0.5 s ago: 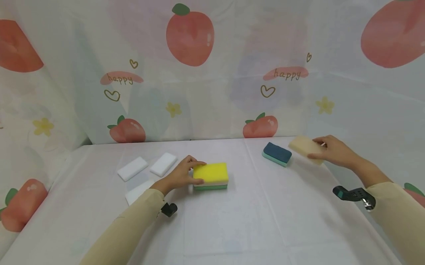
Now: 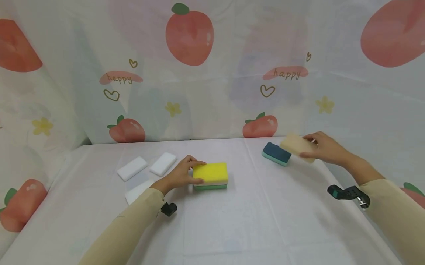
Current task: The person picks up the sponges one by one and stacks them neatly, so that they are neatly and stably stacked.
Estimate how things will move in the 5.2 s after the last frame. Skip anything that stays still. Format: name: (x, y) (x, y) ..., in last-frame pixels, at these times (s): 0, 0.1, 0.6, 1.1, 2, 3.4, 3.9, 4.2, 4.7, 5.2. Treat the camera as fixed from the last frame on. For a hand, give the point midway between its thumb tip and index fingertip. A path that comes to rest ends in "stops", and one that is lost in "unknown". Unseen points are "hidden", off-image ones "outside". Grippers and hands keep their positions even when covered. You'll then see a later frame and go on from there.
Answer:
beige sponge: (298, 147) (296, 147) (284, 145) (274, 145) (263, 145) (247, 150) (240, 151) (236, 153) (229, 155) (223, 157)
right hand: (308, 146) (306, 146) (293, 145) (283, 144) (272, 144) (255, 149) (250, 151) (246, 152) (238, 156) (232, 158)

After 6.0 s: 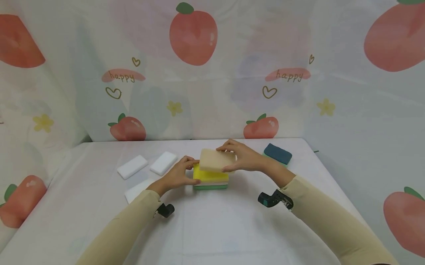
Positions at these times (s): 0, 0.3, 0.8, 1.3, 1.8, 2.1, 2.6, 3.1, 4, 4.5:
beige sponge: (217, 160) (215, 162) (213, 164) (211, 168) stops
right hand: (226, 161) (224, 163) (222, 165) (220, 167) (220, 168) (220, 168) (221, 168) (229, 168) (275, 150) (289, 153)

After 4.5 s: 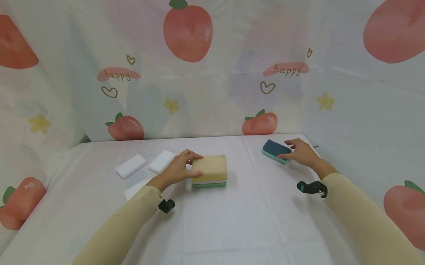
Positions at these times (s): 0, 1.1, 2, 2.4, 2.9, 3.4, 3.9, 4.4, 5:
blue and green sponge: (276, 151) (276, 151) (276, 150) (274, 148) (271, 146) (266, 145) (262, 144) (255, 143) (246, 144)
right hand: (288, 149) (288, 152) (288, 151) (285, 148) (283, 146) (279, 146) (275, 145) (268, 144) (259, 144)

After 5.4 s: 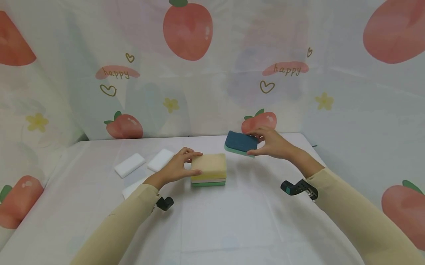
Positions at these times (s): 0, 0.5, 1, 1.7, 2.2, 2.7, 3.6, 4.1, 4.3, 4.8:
blue and green sponge: (241, 144) (235, 145) (229, 146) (221, 149) (214, 152) (210, 156) stops
right hand: (254, 144) (249, 145) (243, 148) (235, 150) (227, 153) (224, 155) stops

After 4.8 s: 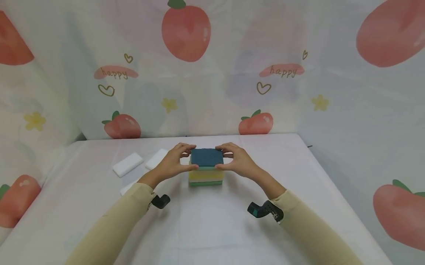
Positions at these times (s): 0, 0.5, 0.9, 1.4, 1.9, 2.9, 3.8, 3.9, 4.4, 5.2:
white sponge: (127, 188) (127, 188) (127, 188) (127, 188) (127, 188) (138, 187) (139, 187) (139, 187) (138, 183) (139, 177)
left hand: (206, 157) (205, 157) (203, 157) (182, 158) (152, 172) (142, 191) (143, 193) (144, 192) (142, 189) (142, 184)

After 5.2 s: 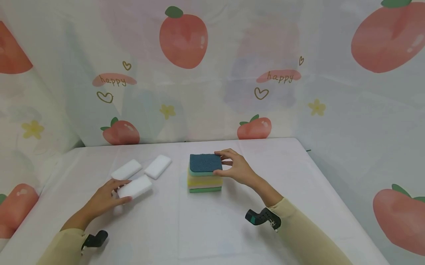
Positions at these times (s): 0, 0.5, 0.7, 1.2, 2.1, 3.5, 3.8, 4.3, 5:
white sponge: (135, 188) (136, 183) (137, 181) (139, 178) (143, 173) (160, 161) (163, 159) (168, 157) (176, 155)
left hand: (140, 190) (142, 185) (143, 183) (144, 179) (147, 174) (164, 162) (167, 160) (172, 159) (180, 156)

